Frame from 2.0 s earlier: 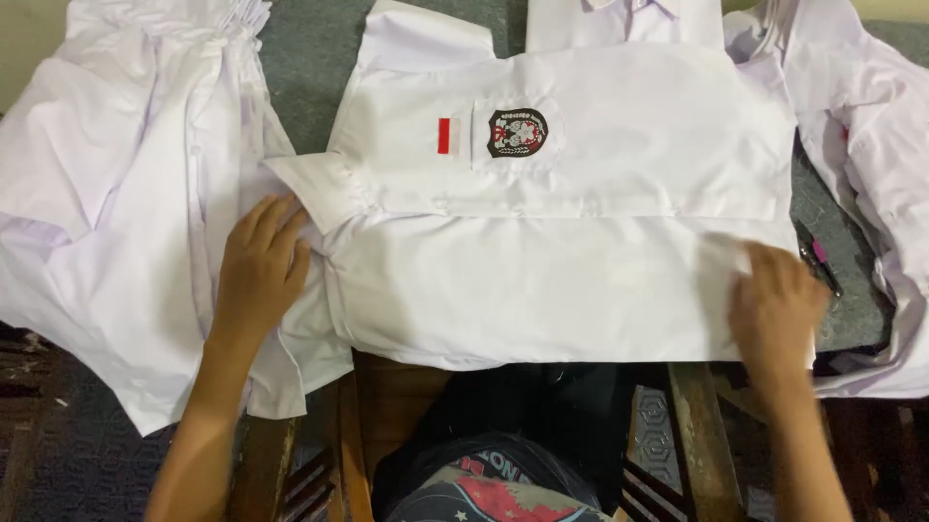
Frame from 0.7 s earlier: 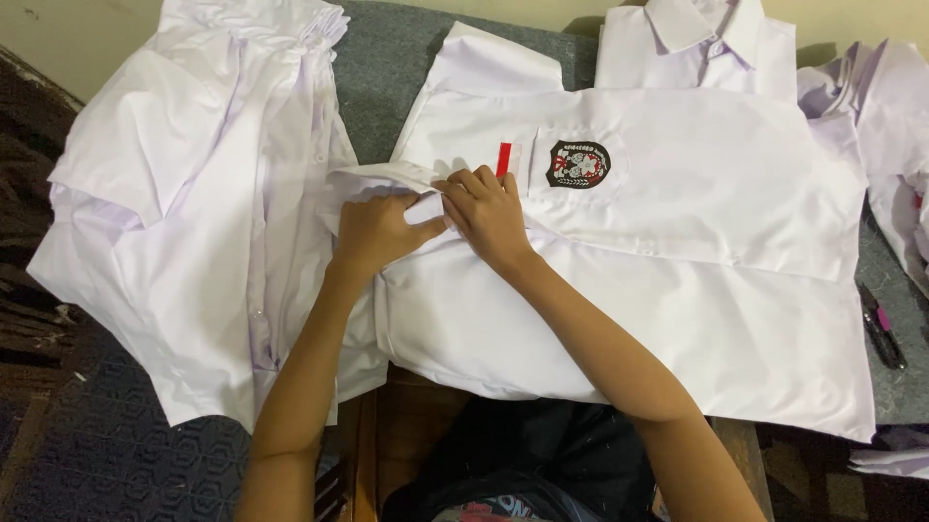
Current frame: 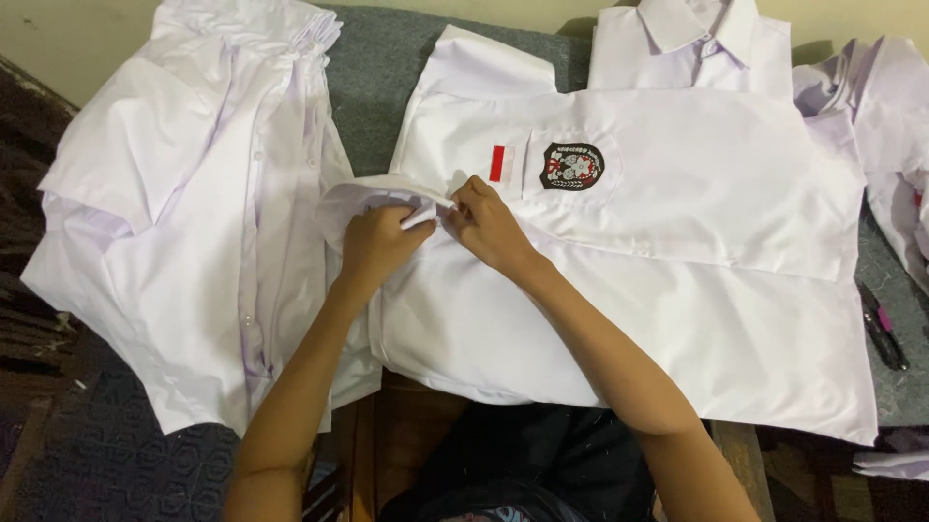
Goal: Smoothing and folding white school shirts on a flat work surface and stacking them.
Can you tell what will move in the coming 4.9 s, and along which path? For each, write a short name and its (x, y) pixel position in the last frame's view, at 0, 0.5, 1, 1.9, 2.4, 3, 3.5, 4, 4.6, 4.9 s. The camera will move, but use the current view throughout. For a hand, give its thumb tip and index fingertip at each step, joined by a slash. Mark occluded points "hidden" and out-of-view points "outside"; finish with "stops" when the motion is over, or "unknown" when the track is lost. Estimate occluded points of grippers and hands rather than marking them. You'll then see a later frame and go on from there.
left hand: (440, 223)/(415, 237) (447, 215)/(429, 230) (446, 215)/(430, 229) (448, 212)/(421, 231) (435, 209)/(413, 222) (444, 211)/(428, 237) (442, 211)/(423, 219) (444, 214)/(421, 215) (430, 207)/(396, 216) (435, 207)/(399, 223)
right hand: (447, 213)/(453, 213) (454, 215)/(453, 216) (453, 213)/(451, 217) (442, 228)/(456, 219) (431, 231)/(445, 215) (439, 232)/(452, 223) (443, 227)/(458, 228) (442, 220)/(453, 233) (449, 221)/(454, 229) (450, 220)/(453, 227)

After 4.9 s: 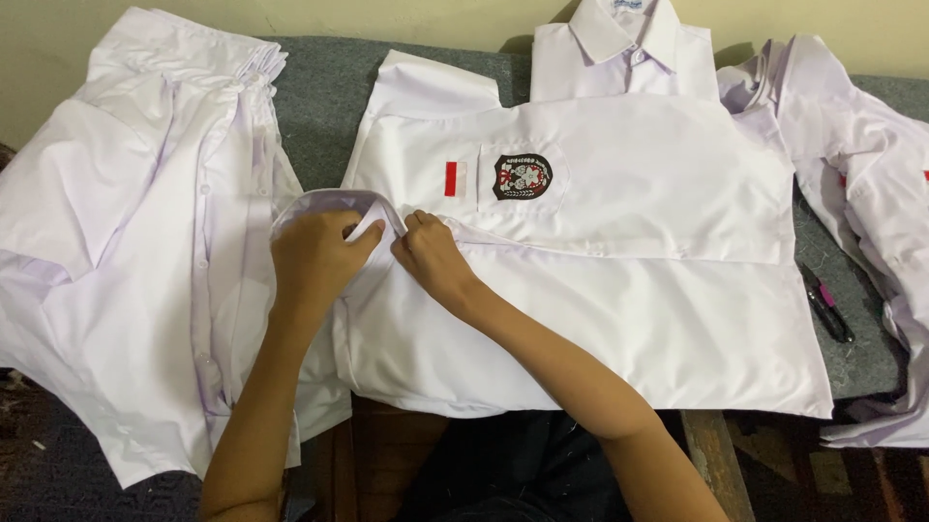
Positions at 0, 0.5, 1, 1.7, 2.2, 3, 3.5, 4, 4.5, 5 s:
left hand: (386, 227)/(352, 245) (388, 227)/(356, 254) (396, 225)/(357, 250) (401, 234)/(385, 235) (402, 229)/(390, 236) (377, 221)/(363, 235) (403, 250)/(369, 257) (396, 231)/(366, 252) (394, 233)/(360, 241) (332, 236)/(317, 235)
right hand: (406, 238)/(410, 245) (406, 242)/(412, 237) (407, 245)/(412, 236) (413, 232)/(422, 241) (414, 231)/(424, 226) (415, 231)/(406, 224) (405, 245)/(404, 232) (409, 237)/(404, 227) (403, 247)/(403, 234) (398, 255)/(392, 224)

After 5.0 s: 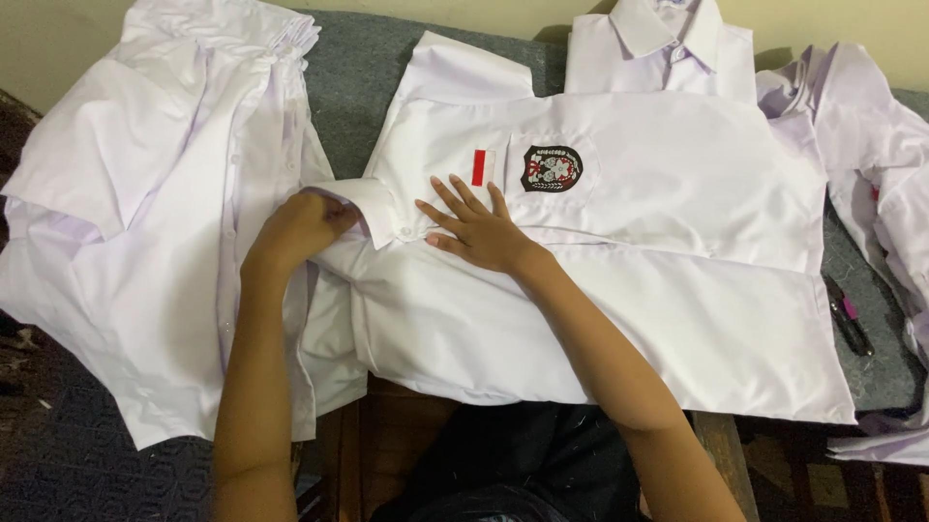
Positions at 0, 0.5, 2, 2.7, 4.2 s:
left hand: (361, 214)/(345, 213) (425, 224)/(436, 218) (477, 227)/(471, 235) (476, 215)/(469, 230) (473, 235)/(472, 238)
right hand: (427, 238)/(421, 206) (485, 253)/(470, 225) (486, 247)/(484, 241) (483, 245)/(493, 243) (489, 236)/(489, 236)

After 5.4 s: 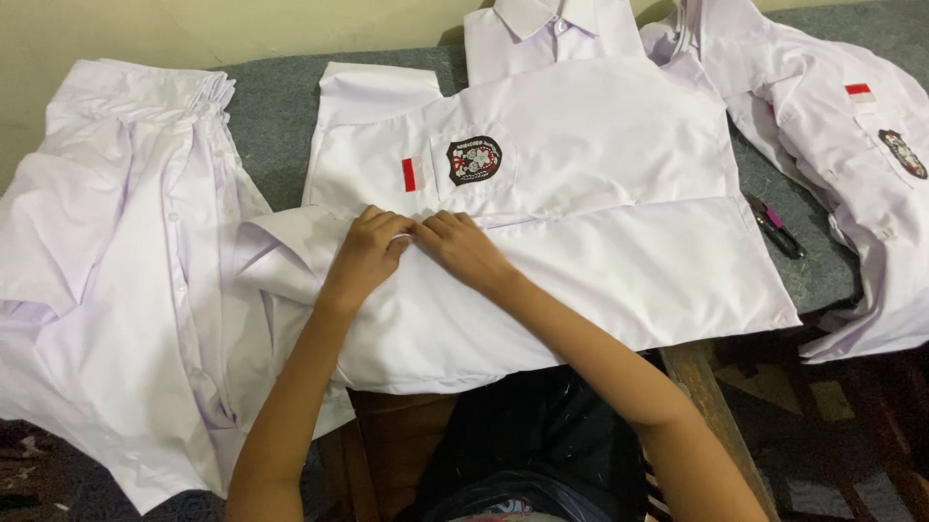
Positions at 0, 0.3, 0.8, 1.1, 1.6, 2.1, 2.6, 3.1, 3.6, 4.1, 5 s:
left hand: (405, 239)/(413, 233) (408, 242)/(412, 248) (397, 243)/(391, 210) (479, 236)/(475, 222) (483, 217)/(476, 229) (480, 208)/(473, 225) (484, 209)/(470, 227) (487, 227)/(488, 220) (489, 221)/(490, 216) (487, 222)/(486, 226) (488, 227)/(484, 233)
right hand: (421, 240)/(415, 232) (493, 263)/(476, 241) (596, 255)/(581, 223) (525, 243)/(518, 238) (495, 228)/(497, 228) (492, 239)/(495, 233) (494, 234)/(498, 232) (493, 226)/(497, 231) (491, 222)/(497, 207) (493, 224)/(497, 221) (495, 221)/(504, 223)

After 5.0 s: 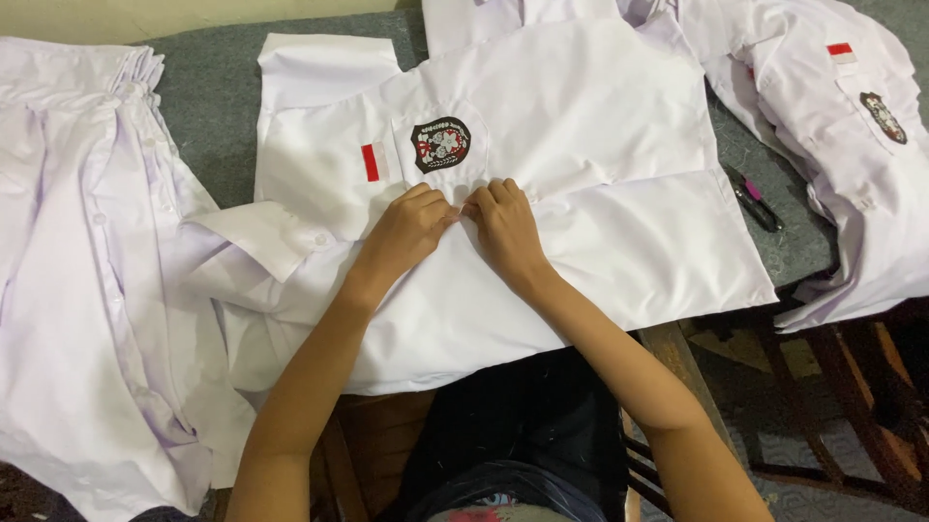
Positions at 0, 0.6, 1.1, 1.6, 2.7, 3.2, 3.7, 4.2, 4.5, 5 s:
left hand: (455, 215)/(451, 221) (452, 217)/(451, 221) (457, 216)/(455, 210) (457, 217)/(457, 216) (455, 217)/(453, 216) (454, 213)/(455, 207) (510, 212)/(508, 194) (521, 188)/(522, 183) (522, 179)/(526, 180) (531, 179)/(528, 181)
right hand: (463, 207)/(473, 209) (468, 213)/(470, 211) (473, 210)/(471, 208) (473, 208)/(470, 206) (474, 210)/(467, 214) (468, 208)/(465, 208) (555, 211)/(550, 206) (537, 207)/(532, 196) (540, 201)/(536, 181) (539, 201)/(538, 187)

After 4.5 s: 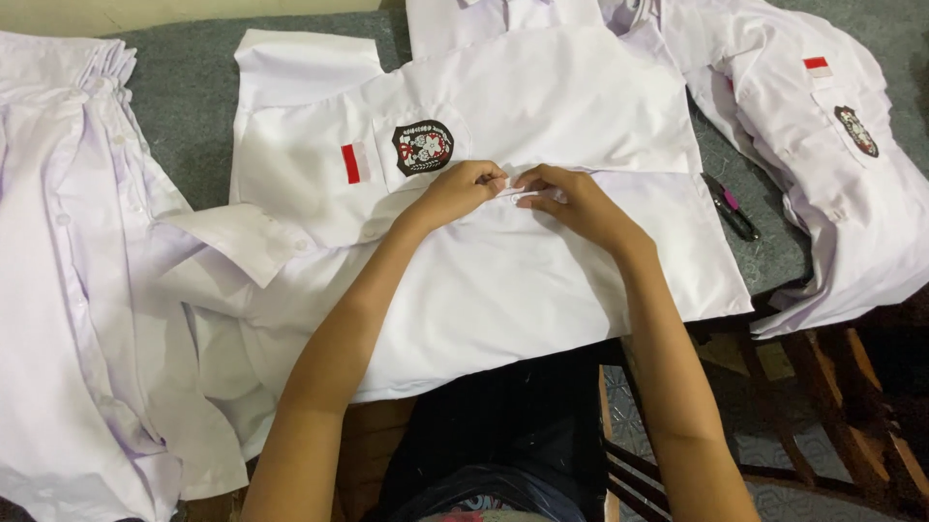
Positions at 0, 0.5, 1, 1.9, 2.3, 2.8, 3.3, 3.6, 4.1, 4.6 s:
right hand: (520, 208)/(517, 188) (520, 207)/(518, 193) (518, 213)/(517, 198) (518, 203)/(518, 193) (518, 191)/(519, 186) (517, 183)/(523, 167) (519, 190)/(520, 188) stops

